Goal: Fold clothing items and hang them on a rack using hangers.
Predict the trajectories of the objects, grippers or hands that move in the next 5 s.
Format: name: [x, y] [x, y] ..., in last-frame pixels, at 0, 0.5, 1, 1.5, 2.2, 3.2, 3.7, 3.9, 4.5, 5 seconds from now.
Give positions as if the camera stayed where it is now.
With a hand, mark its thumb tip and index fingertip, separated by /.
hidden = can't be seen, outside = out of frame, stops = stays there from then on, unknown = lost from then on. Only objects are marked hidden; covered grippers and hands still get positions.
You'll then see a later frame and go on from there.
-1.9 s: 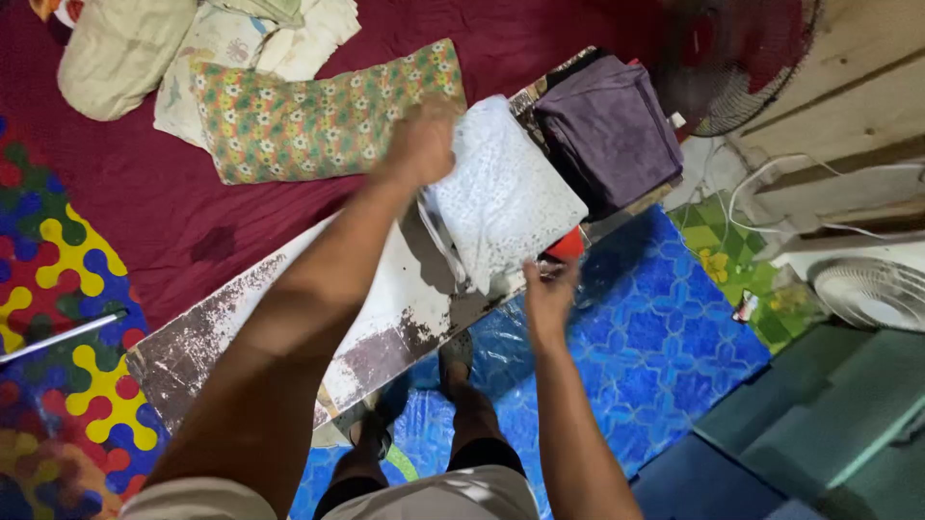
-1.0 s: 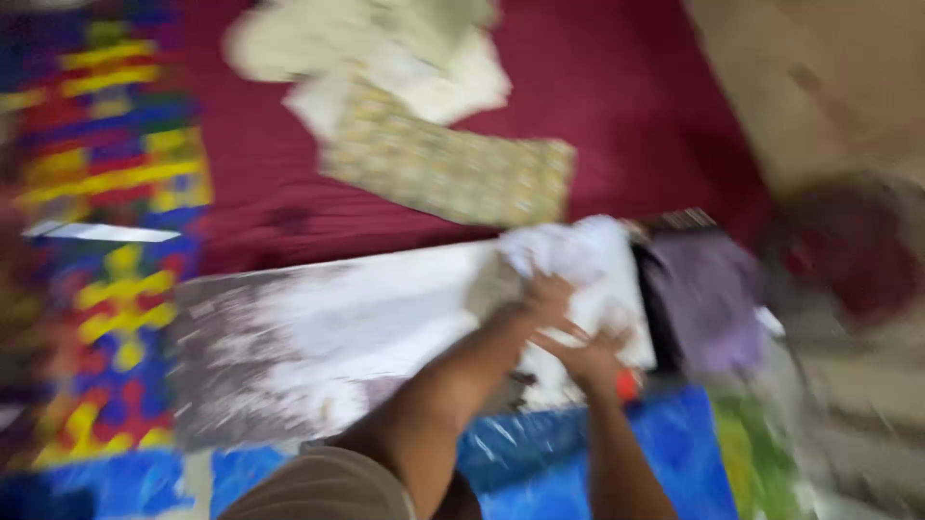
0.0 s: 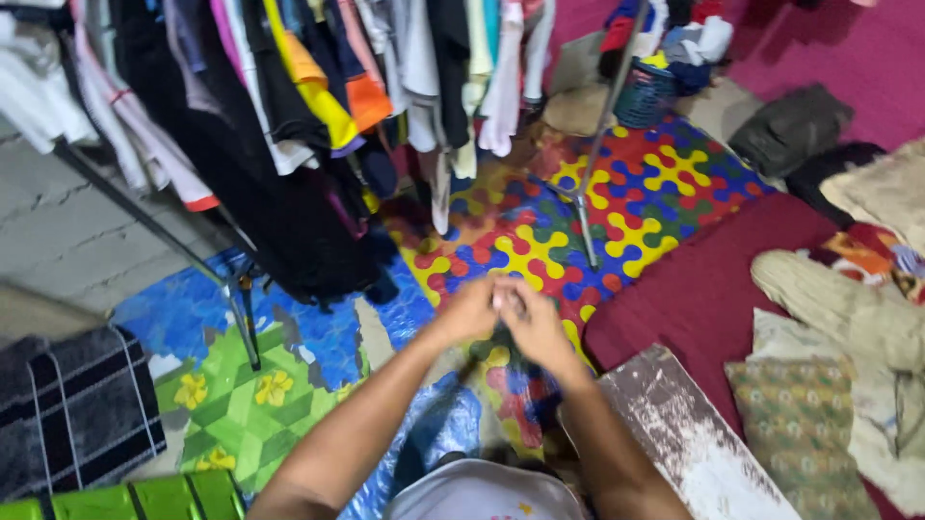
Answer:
left hand: [509, 303]/[512, 287] [328, 81]/[310, 60] outside outside outside outside [310, 6]/outside [305, 2]/outside [304, 3]/outside outside
right hand: [499, 301]/[498, 285] [432, 23]/outside outside outside outside outside outside [693, 29]/[704, 39] outside outside

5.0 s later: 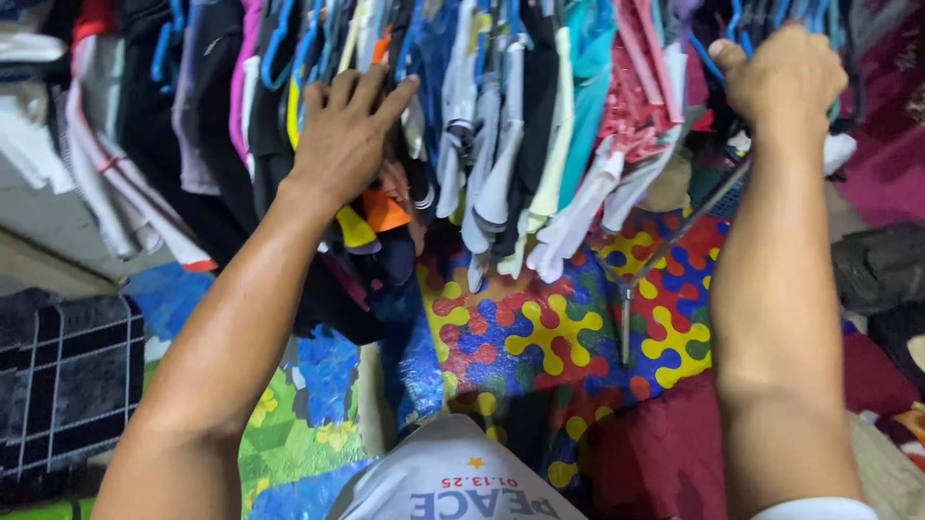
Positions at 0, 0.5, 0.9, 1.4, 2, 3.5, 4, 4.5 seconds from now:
cream plastic hanger: [354, 32] [354, 32] [354, 32] [354, 32] [354, 64] [489, 110] [847, 176] [757, 61]
left hand: [380, 126]/[408, 78] [369, 123]/[381, 64] [383, 166]/[371, 94] [354, 145]/[357, 101] [352, 148]/[351, 98] [553, 286]/[519, 289] [617, 185]/[626, 128] [575, 207]/[596, 146]
right hand: [723, 47]/[781, 41] [407, 91]/[381, 23] [411, 113]/[416, 69] [455, 111]/[425, 38] [417, 93]/[464, 57] [526, 150]/[515, 119] [885, 255]/[902, 222] [764, 65]/[777, 49]

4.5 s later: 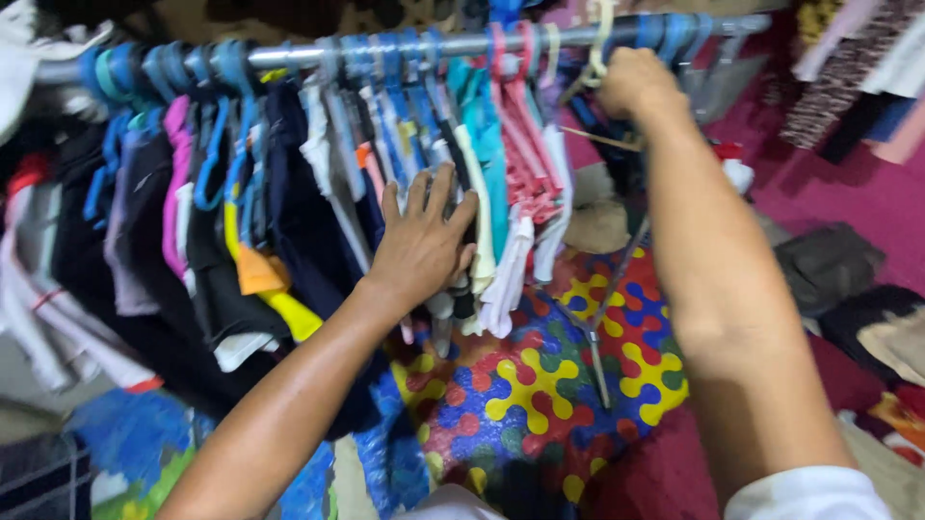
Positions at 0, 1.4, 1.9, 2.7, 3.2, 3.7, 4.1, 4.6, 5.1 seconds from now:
cream plastic hanger: [600, 90] [405, 139] stops
navy shorts with white pockets: [296, 181] [311, 245] [332, 266] [370, 319] [388, 368] [394, 371] [397, 370] [513, 431] [579, 311]
dark gray plastic hanger: hidden hidden hidden hidden [386, 268] [395, 273] [411, 280] hidden hidden
bunch of black and blue hangers: hidden hidden [208, 164] [156, 161] [179, 117] [165, 98] [173, 169] [335, 400] [599, 357]
left hand: [467, 250]/[468, 194] [235, 262]/[218, 212] [251, 260]/[218, 220] [108, 154]/[122, 184] [174, 150]/[157, 120] [210, 163]/[185, 128] [223, 260]/[204, 226] [326, 442]/[351, 386] [450, 359]/[459, 275]
right hand: [607, 90]/[616, 75] [272, 176]/[307, 159] [304, 157]/[328, 163] [392, 318]/[412, 316] [411, 361]/[422, 354] [417, 367]/[435, 370] [420, 376]/[436, 380] [563, 400]/[575, 403] [549, 259]/[562, 194]

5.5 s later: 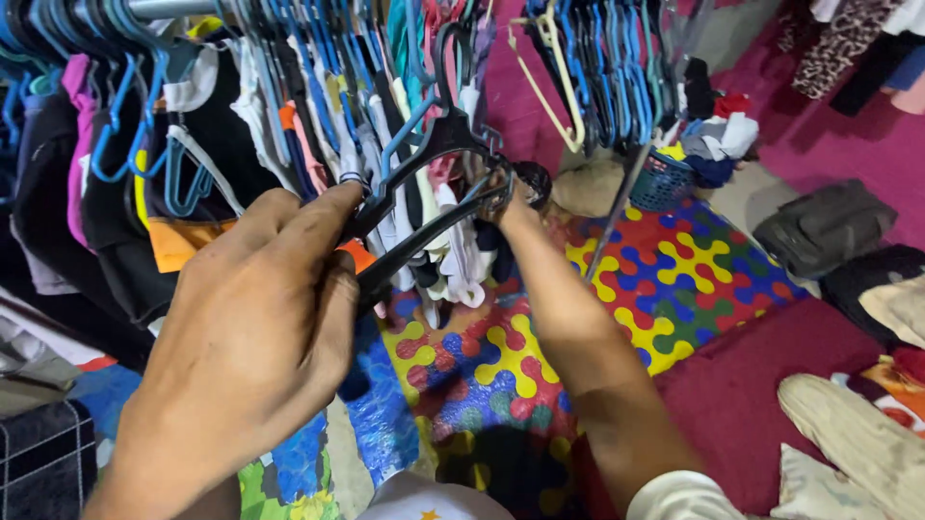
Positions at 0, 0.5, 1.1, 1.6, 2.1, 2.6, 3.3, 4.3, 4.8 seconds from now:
navy shorts with white pockets: [499, 253] [444, 295] [478, 314] [467, 333] [569, 340] [514, 310] [397, 357] [431, 419] [490, 459]
dark gray plastic hanger: hidden hidden hidden hidden [554, 254] [546, 229] [728, 258] hidden hidden
bunch of black and blue hangers: [438, 173] [513, 28] [510, 17] [525, 66] [470, 181] [470, 181] [470, 181] hidden hidden
left hand: [342, 281]/[349, 185] [469, 163]/[463, 135] [568, 33]/[562, 36] [518, 115]/[503, 89] [494, 287]/[490, 228] [487, 264]/[481, 253] [385, 283]/[382, 289] [465, 348]/[449, 349] [596, 501]/[571, 411]
right hand: [469, 189]/[469, 168] [359, 182]/[349, 143] [414, 213]/[414, 173] [453, 255]/[455, 234] [635, 323]/[630, 306] [534, 326]/[528, 301] outside/[891, 398] [570, 230]/[575, 246] [551, 504]/[544, 460]

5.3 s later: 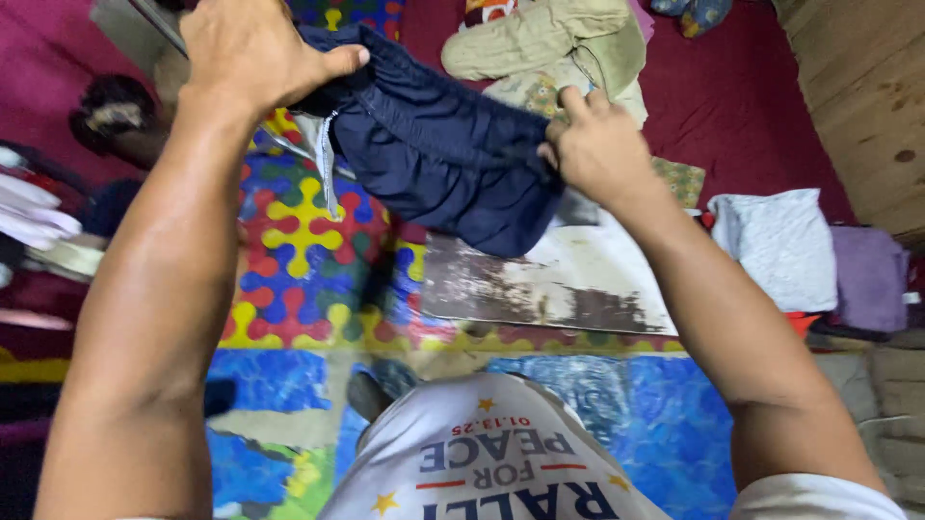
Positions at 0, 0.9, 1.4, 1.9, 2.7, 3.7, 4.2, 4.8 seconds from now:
navy shorts with white pockets: [441, 152] [606, 190] [634, 209] [586, 215] [580, 191] [500, 230] [501, 244] [505, 247]
left hand: [361, 61]/[273, 23] [526, 119]/[541, 99] [501, 154]/[551, 159] [540, 132]/[532, 147] [524, 170]/[531, 146] [434, 298]/[437, 266] [422, 292]/[419, 277] [431, 256]/[412, 251]
right hand: [538, 162]/[553, 147] [714, 180]/[727, 144] [758, 193]/[775, 182] [643, 133]/[652, 138] [635, 281]/[647, 265] [520, 201]/[531, 212] [560, 248]/[561, 255] [555, 268]/[576, 252]

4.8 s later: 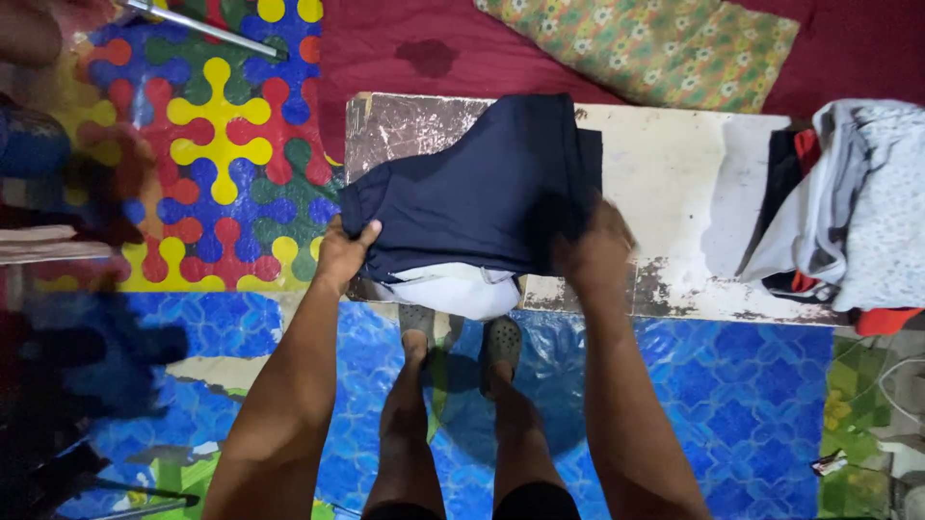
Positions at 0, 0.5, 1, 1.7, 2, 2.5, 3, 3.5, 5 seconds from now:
navy shorts with white pockets: [477, 199] [474, 206] [523, 197] [603, 267] [718, 270] outside outside outside hidden
left hand: [377, 222]/[354, 209] [350, 178]/[326, 173] [557, 234]/[520, 198] [569, 257]/[582, 262] [660, 242]/[689, 264] [842, 221]/[820, 210] [913, 209]/[906, 175] outside [433, 496]/[371, 460]
right hand: [549, 232]/[581, 203] [476, 225]/[486, 195] [587, 216]/[579, 217] [660, 322]/[637, 288] [828, 332]/[747, 304] outside outside outside outside

